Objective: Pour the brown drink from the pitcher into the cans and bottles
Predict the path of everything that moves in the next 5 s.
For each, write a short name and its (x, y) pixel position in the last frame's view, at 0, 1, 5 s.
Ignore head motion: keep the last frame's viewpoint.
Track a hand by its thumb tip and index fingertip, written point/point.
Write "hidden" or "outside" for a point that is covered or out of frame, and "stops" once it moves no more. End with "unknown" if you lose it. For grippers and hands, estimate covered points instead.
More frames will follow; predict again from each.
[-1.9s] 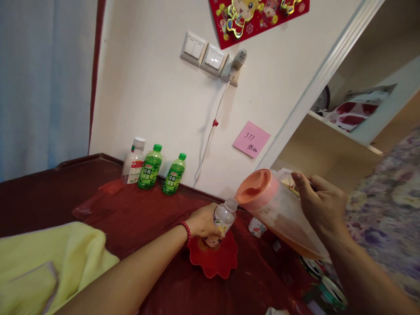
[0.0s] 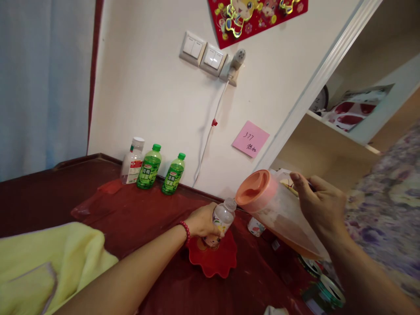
clear pitcher with orange lid: (281, 212) (281, 212) (304, 259)
right hand: (294, 173)/(302, 196) (292, 174)/(300, 196) outside

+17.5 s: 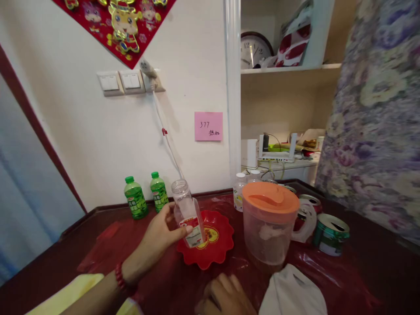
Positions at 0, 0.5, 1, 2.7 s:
clear pitcher with orange lid: (268, 223) (268, 223) (268, 223) (235, 204)
clear bottle with red and white label: (188, 217) (204, 218) (204, 217) (205, 222)
left hand: (193, 225)/(184, 206) (207, 222)/(199, 208) (205, 222)/(198, 208) (207, 230)/(201, 211)

